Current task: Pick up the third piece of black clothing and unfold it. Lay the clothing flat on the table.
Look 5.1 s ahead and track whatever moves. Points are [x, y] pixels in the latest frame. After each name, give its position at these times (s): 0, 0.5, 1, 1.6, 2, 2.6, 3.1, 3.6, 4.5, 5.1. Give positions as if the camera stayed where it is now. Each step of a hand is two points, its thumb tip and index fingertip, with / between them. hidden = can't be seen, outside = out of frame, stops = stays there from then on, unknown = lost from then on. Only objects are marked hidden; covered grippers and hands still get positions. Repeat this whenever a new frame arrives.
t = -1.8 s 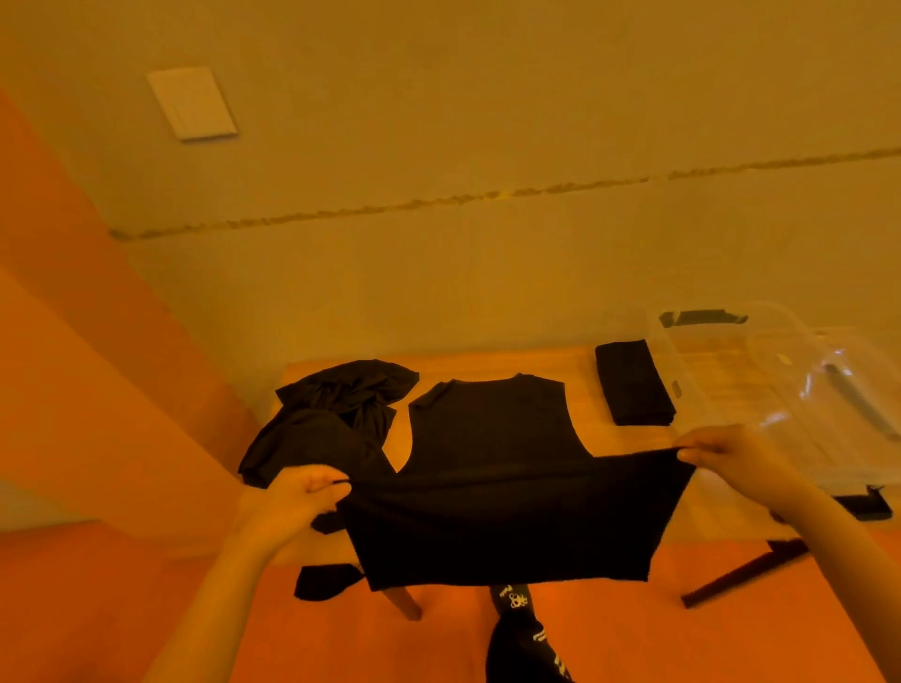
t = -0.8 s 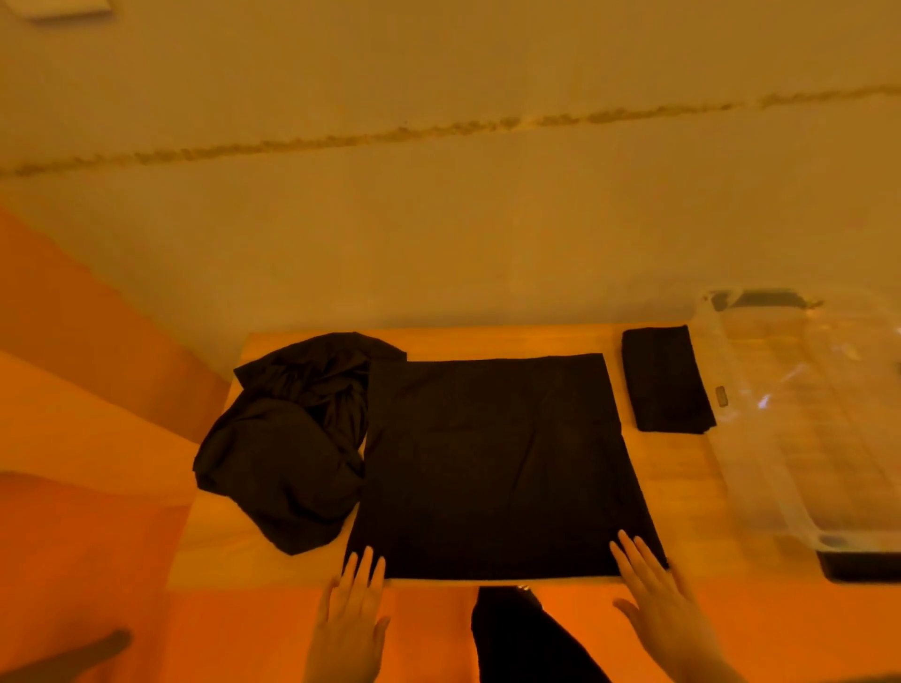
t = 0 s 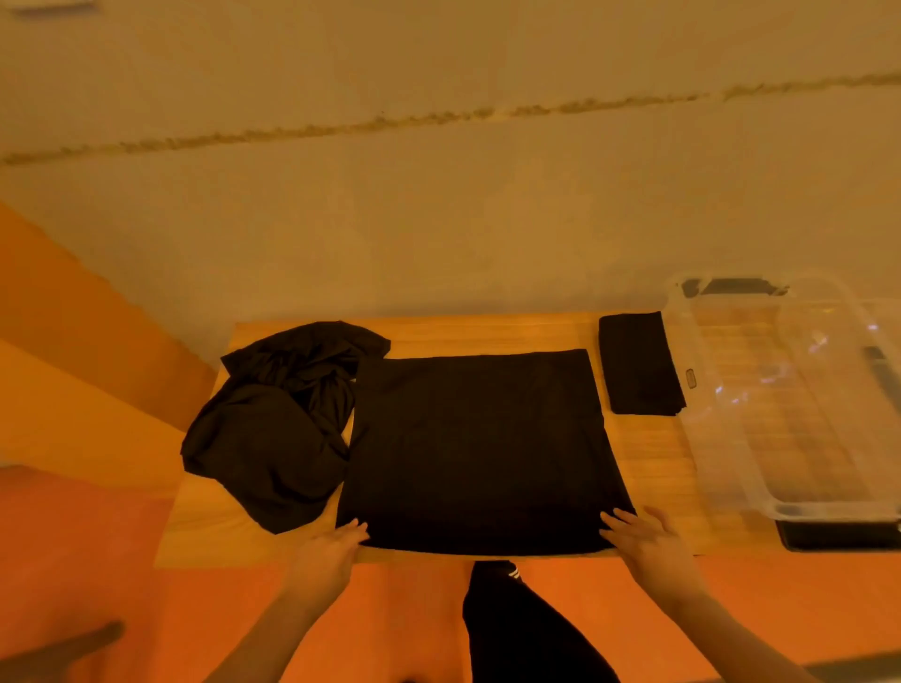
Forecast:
black sleeveless shirt: [481, 453] [488, 333] [480, 399] [480, 463] [485, 407] [482, 409] [487, 437] [486, 467] [485, 436] [492, 437]
left hand: [342, 588]/[370, 557] [292, 263]/[298, 263] [247, 331]/[268, 333] [323, 368]/[331, 372] [364, 318]/[365, 317] [410, 551]/[407, 478] [425, 585]/[415, 518] [375, 633]/[402, 592] [376, 396]/[375, 382] [434, 432]/[420, 405]
right hand: [616, 530]/[613, 565] [690, 254]/[674, 255] [763, 324]/[737, 315] [633, 349]/[618, 347] [585, 306]/[583, 303] [564, 500]/[565, 463] [565, 541]/[578, 496] [626, 585]/[600, 565] [592, 383]/[590, 380] [566, 449]/[580, 421]

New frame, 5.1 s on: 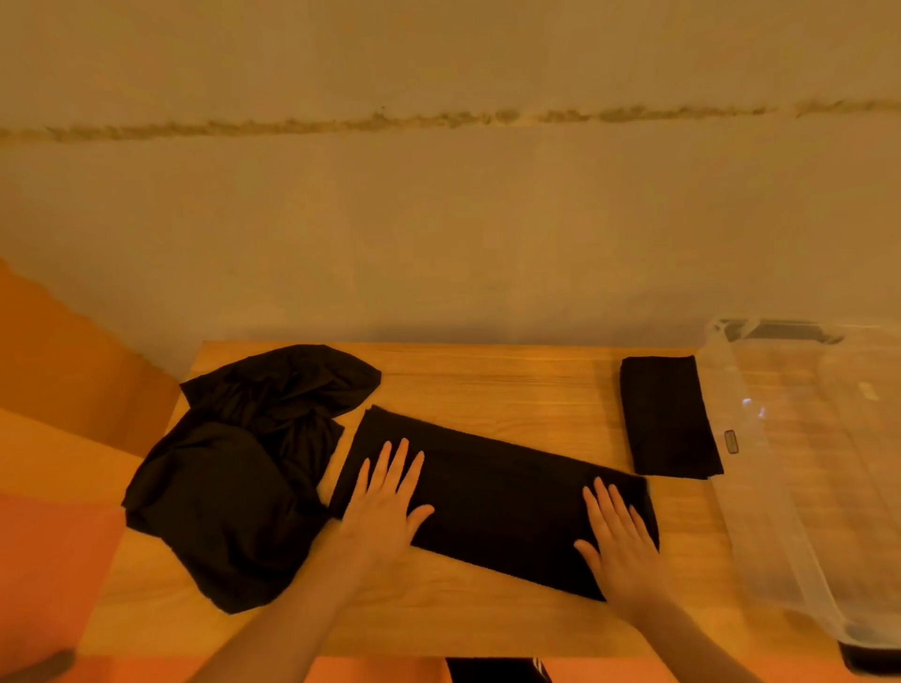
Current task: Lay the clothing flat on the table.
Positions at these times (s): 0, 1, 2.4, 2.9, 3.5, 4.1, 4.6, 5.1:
black sleeveless shirt: [496, 501] [493, 487] [490, 472] [489, 458] [491, 466] [490, 483] [487, 501] [479, 561]
left hand: [427, 492]/[411, 455] [504, 528]/[471, 470] [444, 336]/[432, 341] [439, 322]/[437, 329] [477, 418]/[465, 387] [427, 574]/[406, 534] outside/[455, 662] [447, 658]/[452, 676]
right hand: [581, 522]/[597, 482] [576, 559]/[584, 513] [517, 339]/[527, 339] [514, 322]/[517, 324] [485, 404]/[490, 383] [572, 561]/[581, 512] [545, 674]/[538, 635] [553, 677]/outside

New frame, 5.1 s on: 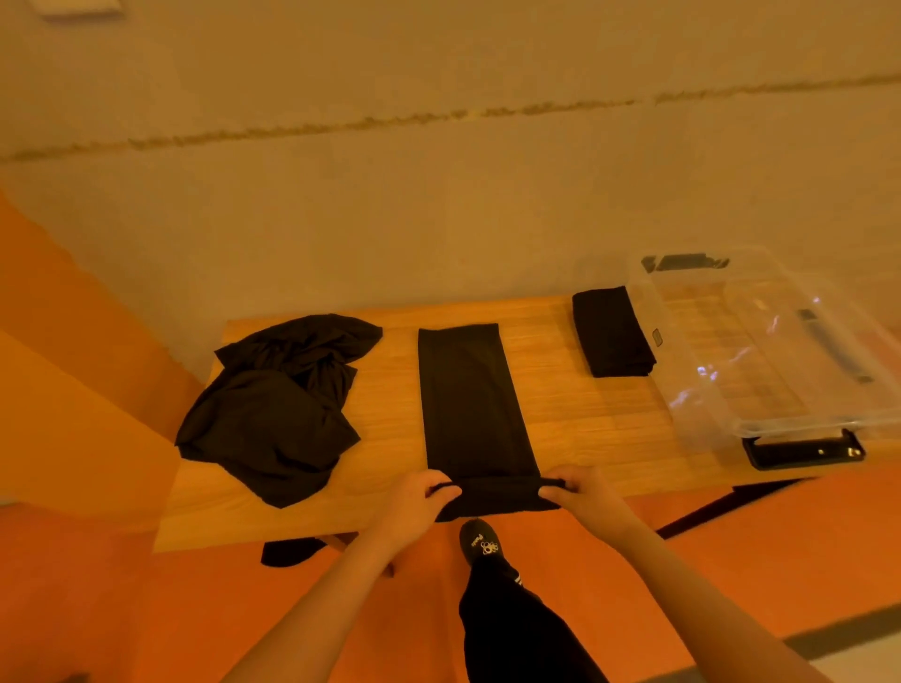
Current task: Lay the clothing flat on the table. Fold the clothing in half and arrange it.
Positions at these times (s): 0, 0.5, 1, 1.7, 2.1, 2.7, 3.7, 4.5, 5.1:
black sleeveless shirt: [474, 417] [473, 418] [468, 402] [466, 396] [467, 394] [465, 394] [475, 429] [471, 434] [473, 438]
left hand: [459, 484]/[464, 495] [434, 388]/[428, 406] [416, 344]/[421, 358] [413, 355]/[392, 344] [450, 409]/[432, 394] [437, 447]/[434, 452] [427, 394]/[431, 402] [460, 432]/[437, 425] [451, 406]/[429, 418]
right hand: [539, 487]/[533, 489] [513, 373]/[499, 373] [494, 341]/[489, 344] [498, 334]/[507, 334] [488, 398]/[497, 382] [485, 450]/[500, 445] [507, 394]/[500, 397] [490, 421]/[497, 404] [494, 424]/[510, 420]

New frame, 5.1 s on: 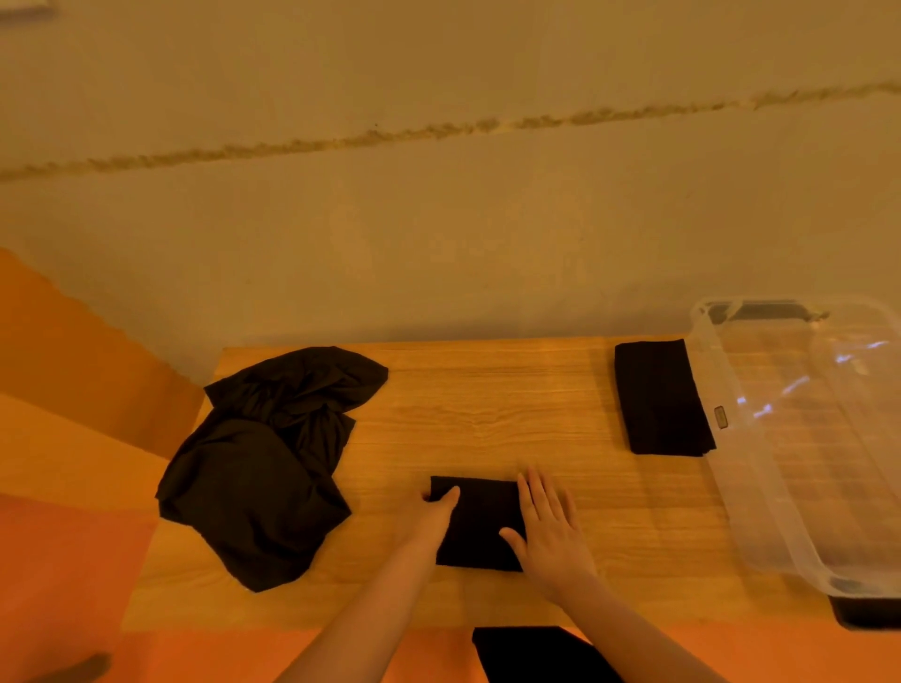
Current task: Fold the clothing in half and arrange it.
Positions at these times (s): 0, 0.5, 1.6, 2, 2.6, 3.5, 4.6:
black sleeveless shirt: [481, 522] [494, 521] [528, 406] [596, 408] [636, 412] [646, 412] hidden
left hand: [457, 485]/[433, 489] [474, 485]/[463, 466] [531, 353]/[535, 359] [606, 354]/[606, 355] [611, 394]/[590, 381] [650, 402]/[661, 362] [244, 502]/[224, 480]
right hand: [506, 515]/[527, 499] [506, 513]/[556, 448] [536, 420]/[536, 393] [634, 415]/[628, 410] [691, 449]/[709, 459] [656, 416]/[671, 424] [263, 459]/[292, 435]

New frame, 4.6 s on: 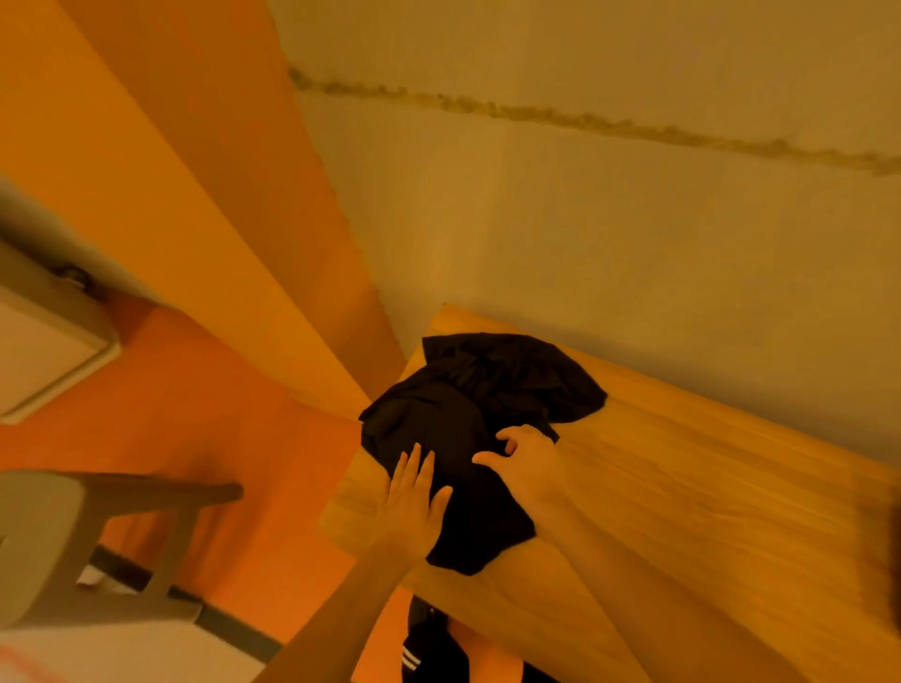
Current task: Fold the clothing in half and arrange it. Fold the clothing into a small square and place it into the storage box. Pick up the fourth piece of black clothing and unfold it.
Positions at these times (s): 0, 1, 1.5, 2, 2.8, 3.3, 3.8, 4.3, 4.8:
black sleeveless shirt: [448, 465] [646, 336] hidden hidden hidden hidden hidden hidden hidden
left hand: [448, 481]/[429, 445] [629, 17]/[651, 44] unknown
right hand: [476, 448]/[500, 430] [808, 337]/[799, 322] unknown

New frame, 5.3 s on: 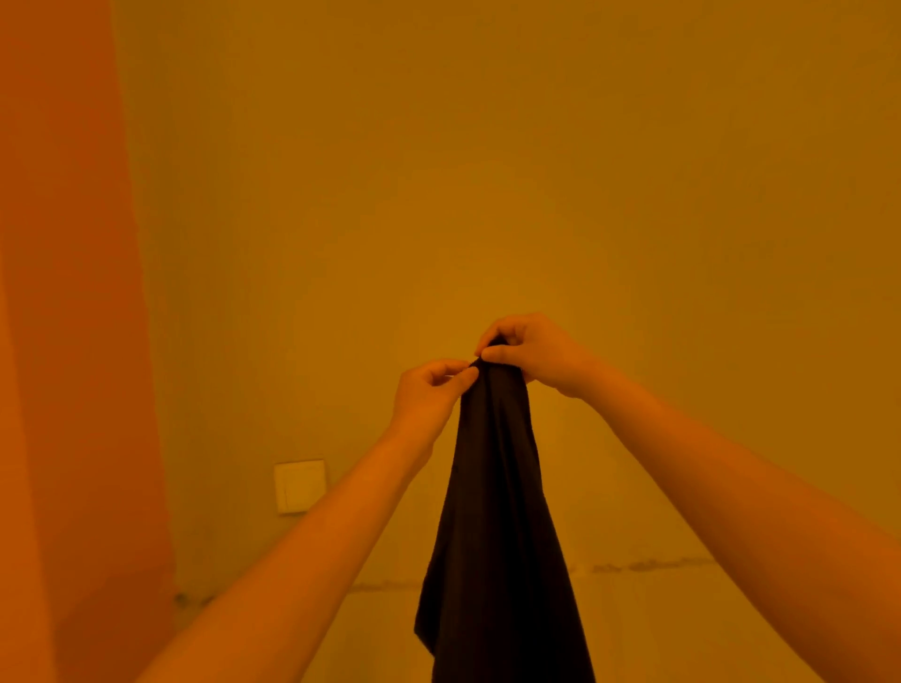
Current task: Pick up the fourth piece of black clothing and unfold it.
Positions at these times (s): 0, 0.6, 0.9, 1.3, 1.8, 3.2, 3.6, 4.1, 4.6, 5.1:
black sleeveless shirt: [501, 535] [511, 535] [503, 566] [484, 548] [492, 548] [514, 562] [488, 554] [511, 575] [513, 565] [519, 547]
left hand: [473, 368]/[478, 364] [490, 505]/[496, 483] [354, 514]/[349, 502] [335, 409]/[326, 426] [374, 378]/[350, 382] [320, 482]/[292, 479] [328, 368]/[343, 369] [355, 390]/[350, 394] [354, 387]/[353, 398] [353, 354]/[368, 365]
right hand: [478, 351]/[478, 355] [580, 329]/[563, 326] [611, 360]/[615, 368] [634, 372]/[637, 373] [638, 373]/[671, 382] [649, 352]/[649, 350] [667, 367]/[663, 367] [673, 380]/[683, 387] [691, 376]/[702, 385] [692, 378]/[709, 388]

